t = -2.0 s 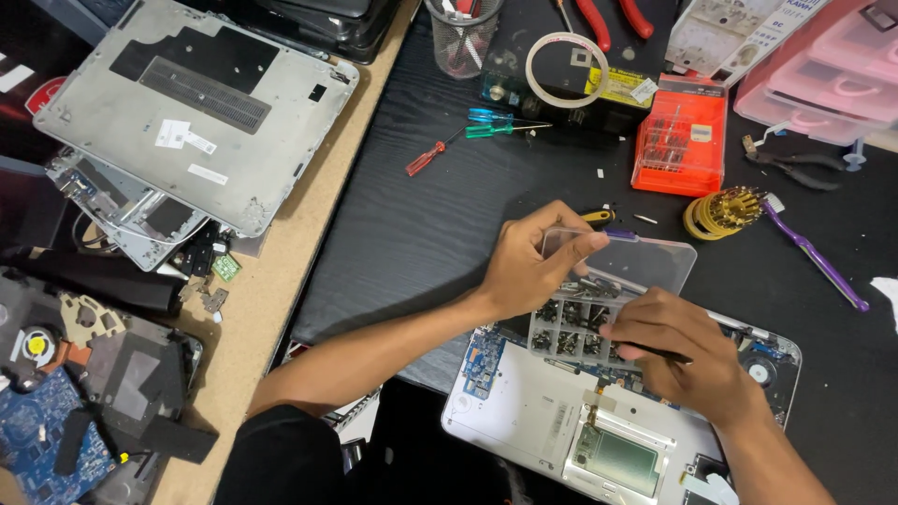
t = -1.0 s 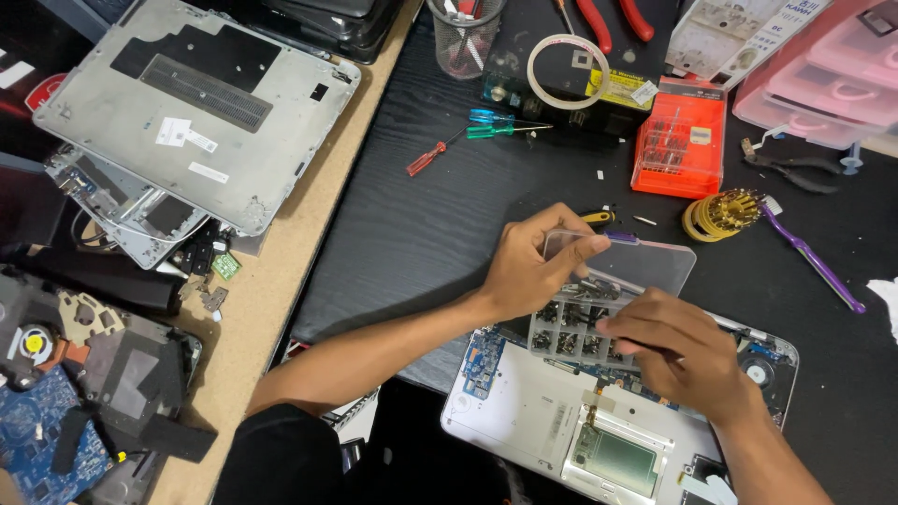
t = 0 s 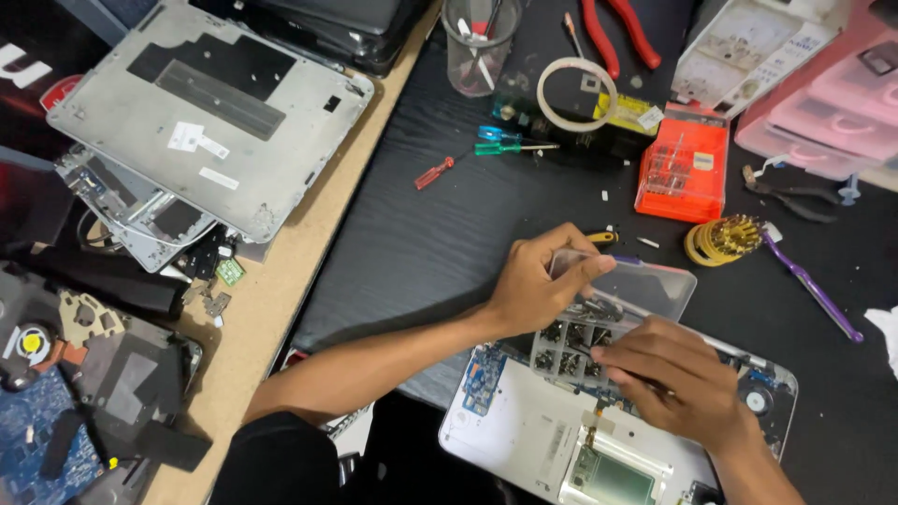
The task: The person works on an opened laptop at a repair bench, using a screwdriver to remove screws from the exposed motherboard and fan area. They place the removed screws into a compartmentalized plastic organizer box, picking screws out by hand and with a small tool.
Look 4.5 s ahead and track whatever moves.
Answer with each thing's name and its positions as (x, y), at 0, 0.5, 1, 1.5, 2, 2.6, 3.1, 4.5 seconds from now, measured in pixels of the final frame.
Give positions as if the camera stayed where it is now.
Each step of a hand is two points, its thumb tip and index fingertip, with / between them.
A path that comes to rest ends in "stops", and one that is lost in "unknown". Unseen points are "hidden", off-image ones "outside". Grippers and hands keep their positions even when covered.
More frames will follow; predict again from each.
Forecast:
right hand: (608, 371)/(598, 355) (600, 370)/(592, 355) (600, 364)/(590, 352) (591, 365)/(582, 351) (595, 363)/(587, 346) (597, 363)/(589, 346) (604, 361)/(594, 348) (610, 372)/(596, 351)

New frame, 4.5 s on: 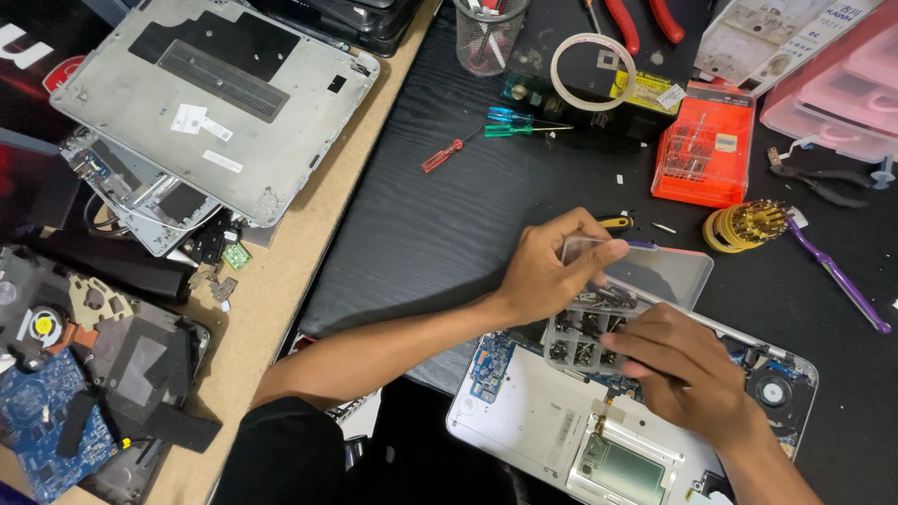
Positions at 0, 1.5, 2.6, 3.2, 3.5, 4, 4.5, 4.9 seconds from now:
black tweezers: (648, 365) (641, 375) (634, 372) (627, 370) (626, 369) (626, 366) (621, 356) (627, 356)
right hand: (623, 364)/(609, 342) (608, 377)/(597, 359) (605, 375)/(598, 361) (601, 364)/(591, 357) (598, 363)/(589, 356) (598, 363)/(592, 355) (598, 353)/(586, 346) (613, 343)/(593, 347)

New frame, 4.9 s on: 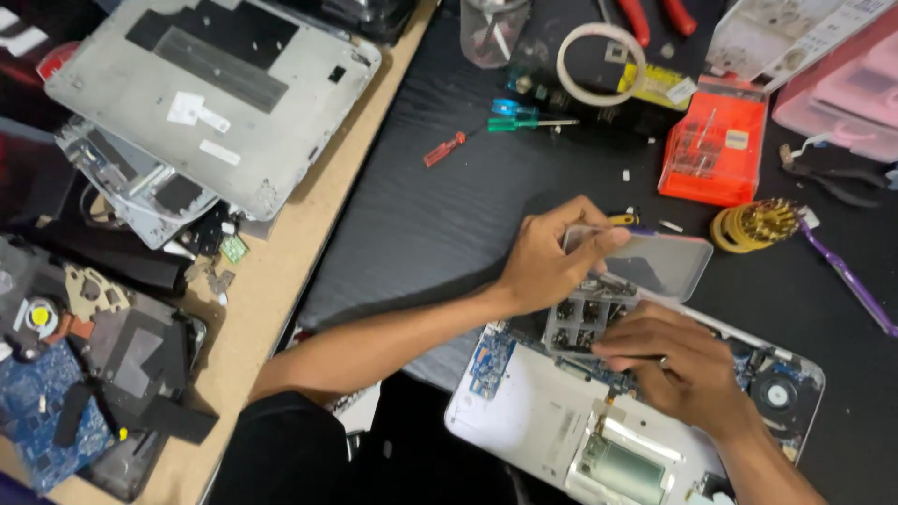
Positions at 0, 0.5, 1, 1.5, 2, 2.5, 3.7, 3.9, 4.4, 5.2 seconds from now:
black tweezers: (629, 356) (630, 348) (623, 332) (617, 337) (616, 339) (611, 342) stops
left hand: (623, 233)/(603, 246) (625, 246)/(604, 251) (628, 266)/(614, 262) (562, 315)/(597, 269) (557, 327)/(579, 283) (558, 329)/(572, 285) stops
right hand: (614, 343)/(594, 347) (632, 355)/(610, 344) (604, 342)/(597, 339) (598, 343)/(589, 343) (605, 342)/(589, 347) (598, 348)/(582, 350) stops

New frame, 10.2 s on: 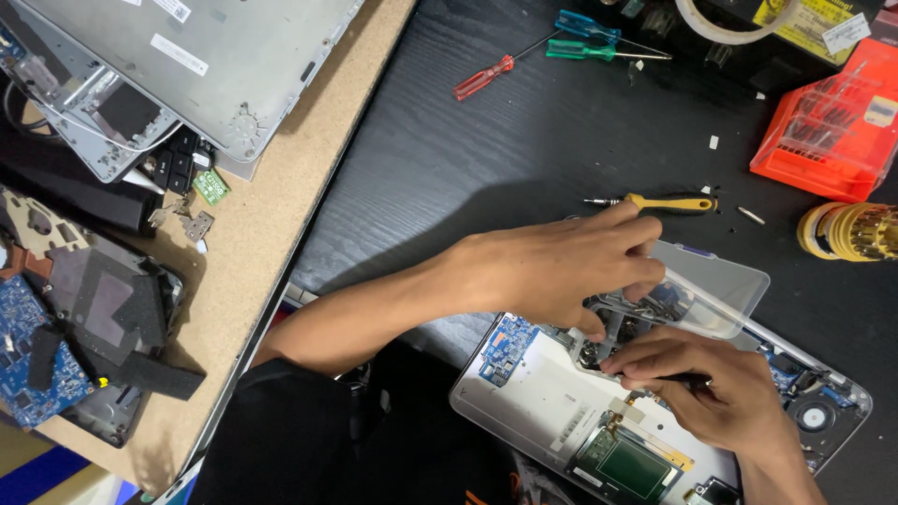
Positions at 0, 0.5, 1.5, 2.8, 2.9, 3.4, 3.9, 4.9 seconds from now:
clear plastic compartment screw box: (665, 309) (666, 306) (667, 308) (699, 353) (700, 350) (681, 326) (687, 323) (690, 326)
black tweezers: (657, 376) (660, 375) (666, 375) (826, 375) (816, 377) (753, 368) (768, 381) (809, 393)
left hand: (597, 343)/(626, 295) (597, 343)/(626, 293) (597, 344)/(629, 293) (702, 354)/(700, 352) (677, 334)/(687, 346) (611, 363)/(593, 352) (612, 365)/(591, 348) (609, 387)/(596, 357)
right hand: (640, 373)/(627, 376) (644, 369)/(631, 378) (648, 369)/(638, 379) (813, 375)/(822, 374) (791, 376)/(793, 373) (739, 374)/(729, 364) (735, 394)/(740, 371) (750, 394)/(769, 365)

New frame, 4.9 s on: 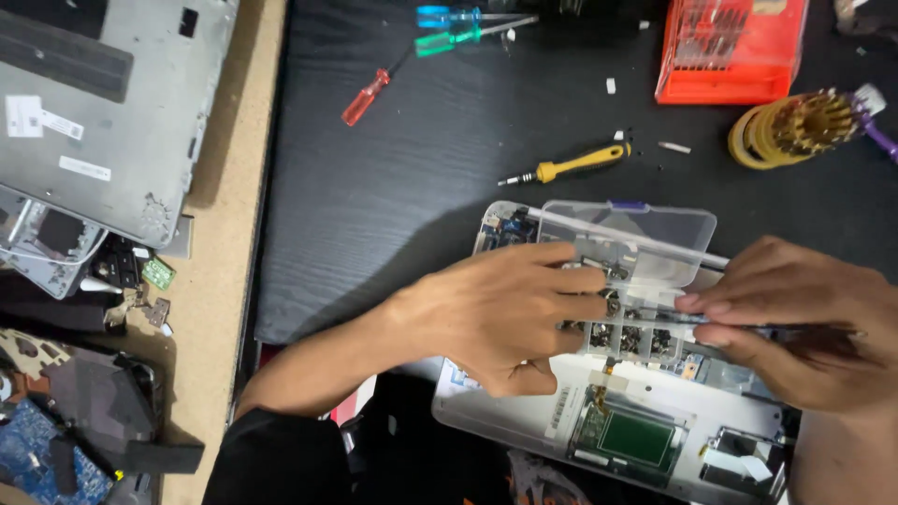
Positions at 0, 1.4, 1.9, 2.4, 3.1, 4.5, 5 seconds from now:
clear plastic compartment screw box: (622, 283) (614, 289) (614, 288) (608, 289) stops
black tweezers: (751, 324) (829, 271) (810, 279) (830, 294) (668, 379) (664, 374) (678, 353)
left hand: (553, 368)/(541, 339) (570, 365)/(545, 352) (569, 350)/(550, 345) (569, 360)/(548, 344) (564, 323)/(524, 313) (568, 327)/(540, 315) (569, 341)/(550, 330)
right hand: (697, 339)/(701, 304) (847, 282)/(854, 260) (840, 285)/(843, 264) (819, 302)/(824, 282) (614, 398)/(629, 387) (622, 389)/(623, 372) (642, 368)/(635, 347)

